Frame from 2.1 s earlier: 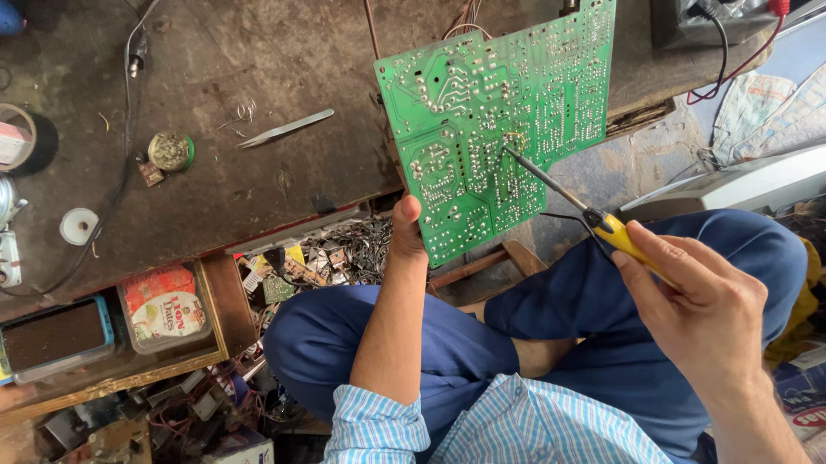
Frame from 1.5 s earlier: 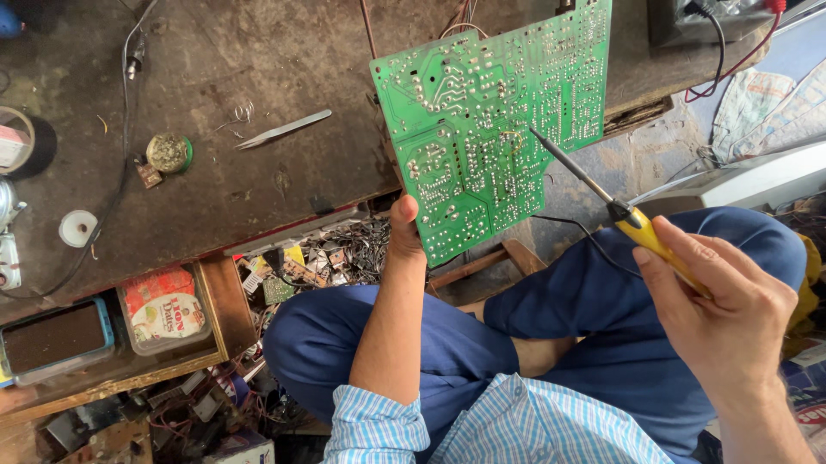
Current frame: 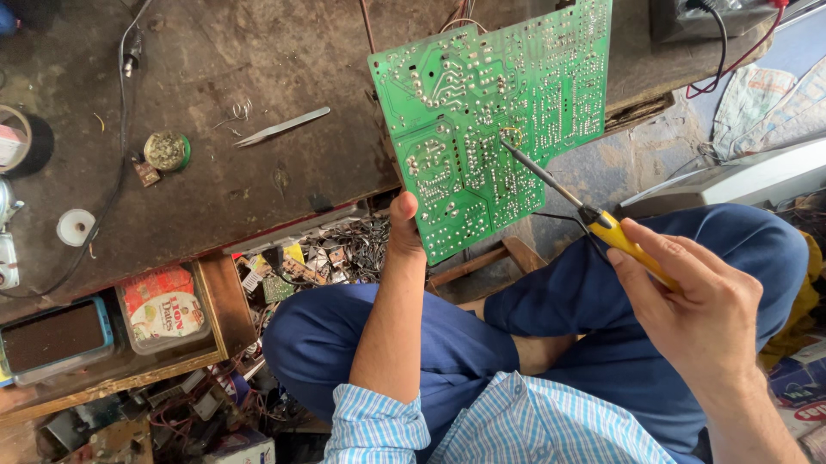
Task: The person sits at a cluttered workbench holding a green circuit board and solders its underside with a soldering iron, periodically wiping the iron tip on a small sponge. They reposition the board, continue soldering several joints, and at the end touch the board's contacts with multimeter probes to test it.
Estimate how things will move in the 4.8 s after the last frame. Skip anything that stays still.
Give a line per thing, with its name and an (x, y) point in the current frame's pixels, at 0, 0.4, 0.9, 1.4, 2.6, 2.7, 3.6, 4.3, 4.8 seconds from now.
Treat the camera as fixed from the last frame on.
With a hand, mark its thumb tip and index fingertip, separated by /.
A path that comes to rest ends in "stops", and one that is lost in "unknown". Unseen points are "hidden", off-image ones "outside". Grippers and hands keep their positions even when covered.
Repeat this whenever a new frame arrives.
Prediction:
green circuit board: (489, 124) (489, 122) (489, 118) (494, 118) (494, 120) (494, 120) (493, 121) (442, 124) (438, 126)
yellow-handled soldering iron: (603, 226) (640, 222) (622, 233) (606, 226) (606, 227) (604, 227) (600, 228) (580, 222) (583, 219)
left hand: (409, 199)/(456, 162) (411, 195)/(457, 159) (408, 191)/(456, 158) (413, 196)/(454, 152) (414, 196)/(454, 154) (411, 198)/(452, 155) (412, 196)/(456, 156) (377, 196)/(413, 168) (366, 175)/(398, 154)
right hand: (618, 254)/(631, 219) (654, 250)/(675, 215) (639, 266)/(654, 233) (622, 259)/(634, 223) (620, 256)/(634, 223) (619, 256)/(631, 223) (614, 254)/(624, 223) (593, 253)/(600, 221) (596, 250)/(595, 215)

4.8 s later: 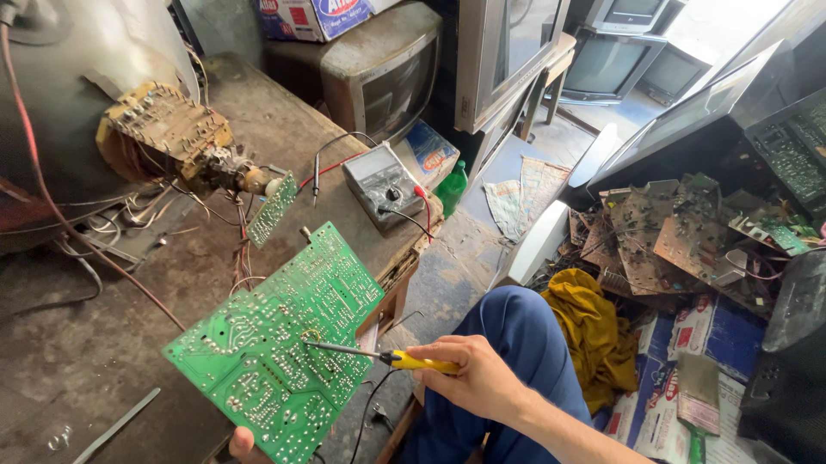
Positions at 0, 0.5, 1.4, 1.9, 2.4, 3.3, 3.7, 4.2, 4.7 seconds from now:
green circuit board: (281, 340) (282, 340) (307, 299) (325, 294) (295, 335) (279, 338) (311, 322) (308, 322) (305, 325)
yellow-handled soldering iron: (401, 360) (392, 358) outside outside (348, 423) (400, 367) (432, 360) (424, 367) (412, 366)
left hand: (227, 422)/(256, 383) (238, 408)/(266, 377) (292, 368)/(303, 321) (288, 387)/(295, 339) (247, 420)/(276, 358) (231, 421)/(266, 369) (265, 413)/(296, 363) (266, 413)/(301, 357) (262, 419)/(299, 357)
right hand: (423, 377)/(407, 352) (425, 371)/(414, 370) outside outside (385, 448)/(370, 427) (430, 398)/(417, 370) (455, 375)/(451, 362) (447, 375)/(445, 355) (433, 378)/(429, 356)

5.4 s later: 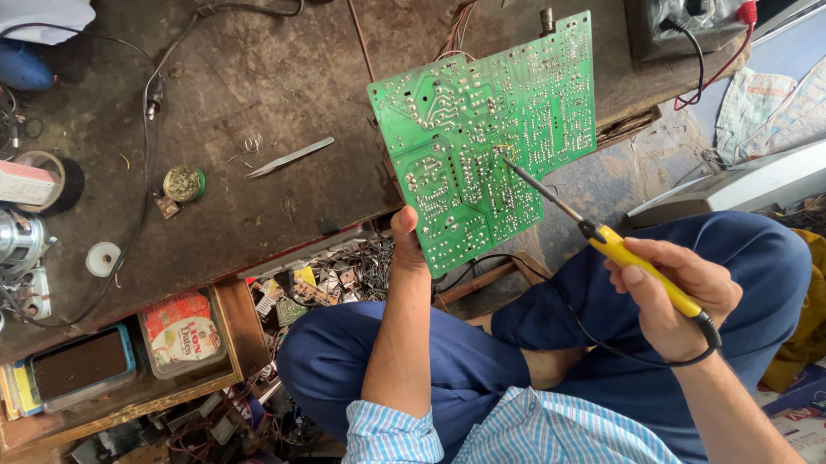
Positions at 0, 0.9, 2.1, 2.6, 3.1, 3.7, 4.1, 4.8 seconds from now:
yellow-handled soldering iron: (604, 238) (595, 238) (594, 239) (591, 239) (579, 250) (572, 256) (587, 254) (608, 259)
right hand: (632, 260)/(630, 244) (614, 266)/(621, 243) (626, 262)/(621, 238) (627, 260)/(614, 238) (598, 278)/(600, 256) (595, 283)/(597, 262) (613, 280)/(614, 261) (636, 283)/(641, 267)

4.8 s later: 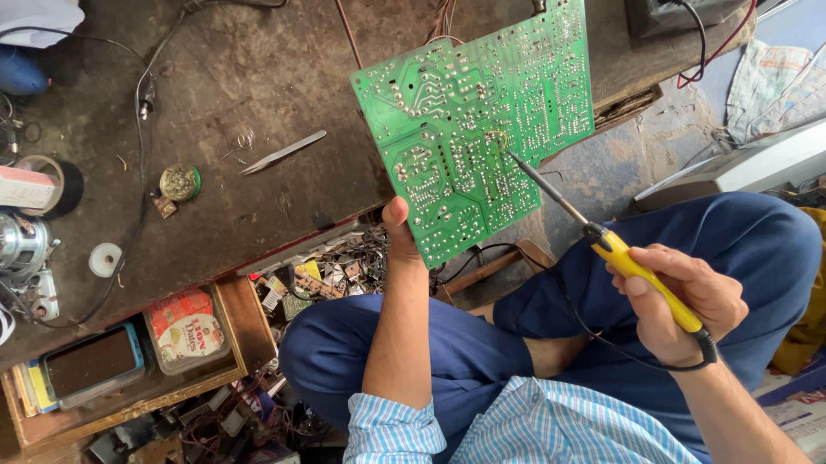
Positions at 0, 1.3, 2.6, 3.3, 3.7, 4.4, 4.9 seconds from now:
green circuit board: (474, 128) (471, 83) (462, 102) stops
yellow-handled soldering iron: (608, 245) (584, 202) hidden hidden hidden hidden hidden
black power cord with plug: hidden hidden (484, 295) (613, 294) (652, 204) outside outside
left hand: (401, 203)/(449, 162) (379, 130)/(411, 112) (497, 281)/(512, 278) (635, 307)/(643, 271) (691, 199)/(699, 194) (441, 217)/(458, 207) (597, 157)/(608, 179)
right hand: (636, 269)/(642, 253) (556, 234)/(585, 206) (571, 311)/(577, 251) (761, 333)/(747, 312) outside/(766, 246) outside unknown

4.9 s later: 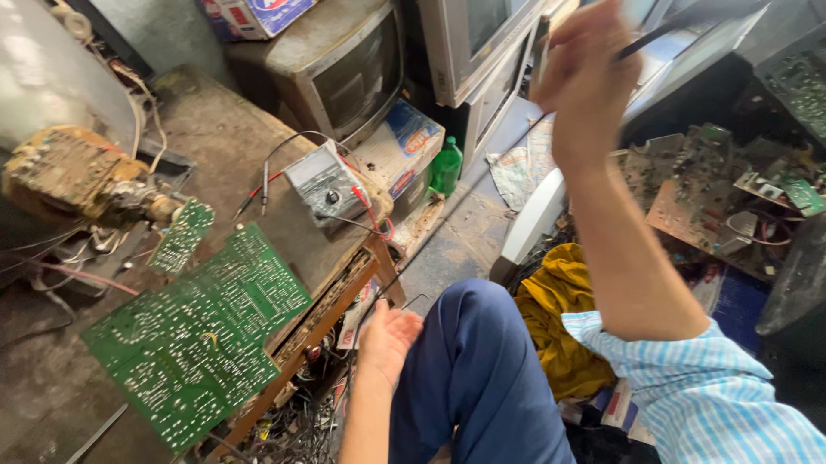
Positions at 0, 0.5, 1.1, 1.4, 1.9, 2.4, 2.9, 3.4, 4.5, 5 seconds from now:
black power cord with plug: (497, 161) (327, 357) outside outside outside hidden hidden hidden hidden outside
left hand: (381, 297)/(402, 306) (350, 426)/(340, 410) outside outside outside (322, 448)/(304, 434) (374, 428)/(359, 420) (369, 427)/(353, 414) stops
right hand: (611, 25)/(565, 59) (344, 386)/(329, 356) (345, 417)/(322, 403) (369, 405)/(350, 390) (368, 406)/(349, 390) (395, 358)/(380, 339) (374, 356)/(366, 340) (378, 354)/(370, 337) (341, 314)/(271, 354) unknown

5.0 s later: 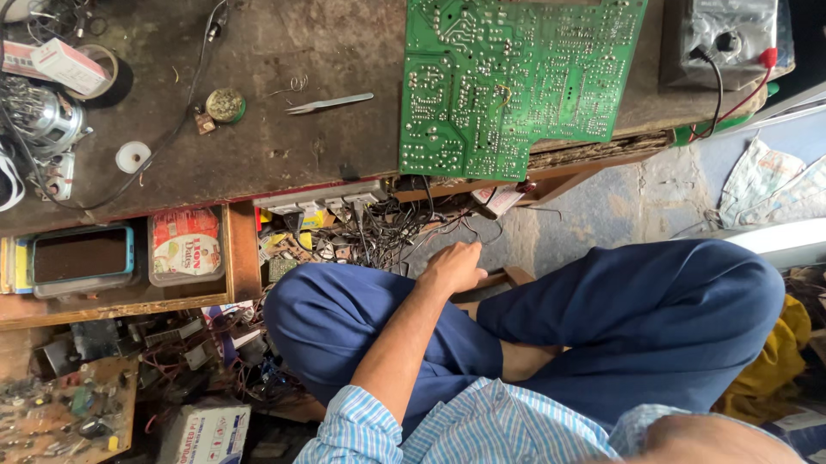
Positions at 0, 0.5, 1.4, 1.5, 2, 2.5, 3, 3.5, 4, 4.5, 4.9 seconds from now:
left hand: (483, 274)/(472, 258) (485, 274)/(475, 258) (490, 266)/(483, 256) (457, 241)/(452, 237) (264, 112)/(264, 110) (259, 95)/(262, 98) (465, 223)/(467, 225) (532, 250)/(533, 244) (508, 252)/(508, 243) (454, 218)/(437, 188) (552, 269)/(552, 237)

